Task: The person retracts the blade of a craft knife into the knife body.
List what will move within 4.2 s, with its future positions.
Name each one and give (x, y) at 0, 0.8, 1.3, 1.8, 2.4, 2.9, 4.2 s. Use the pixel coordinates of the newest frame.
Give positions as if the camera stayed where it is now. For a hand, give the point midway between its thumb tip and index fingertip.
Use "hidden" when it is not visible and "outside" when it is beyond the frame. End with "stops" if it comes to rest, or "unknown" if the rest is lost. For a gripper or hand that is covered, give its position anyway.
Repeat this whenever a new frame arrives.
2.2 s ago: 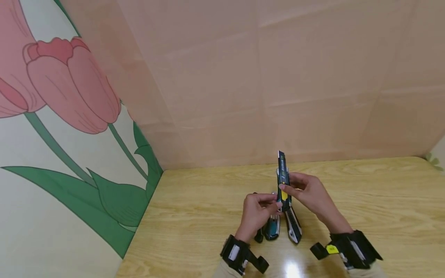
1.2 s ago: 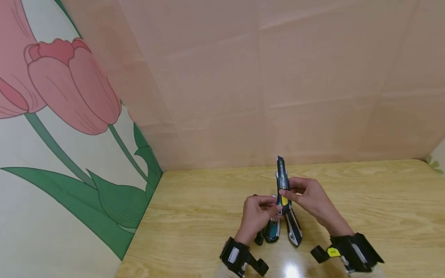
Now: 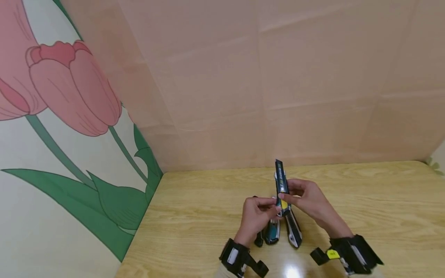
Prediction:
dark craft knife with yellow slider: (282, 187) (280, 187) (280, 187) (282, 188) (290, 192) (296, 195) hidden
left hand: (291, 204) (290, 204) (291, 205) (292, 205) (298, 210) (303, 213) unknown
right hand: (290, 189) (288, 190) (289, 192) (289, 191) (300, 186) (307, 187) unknown

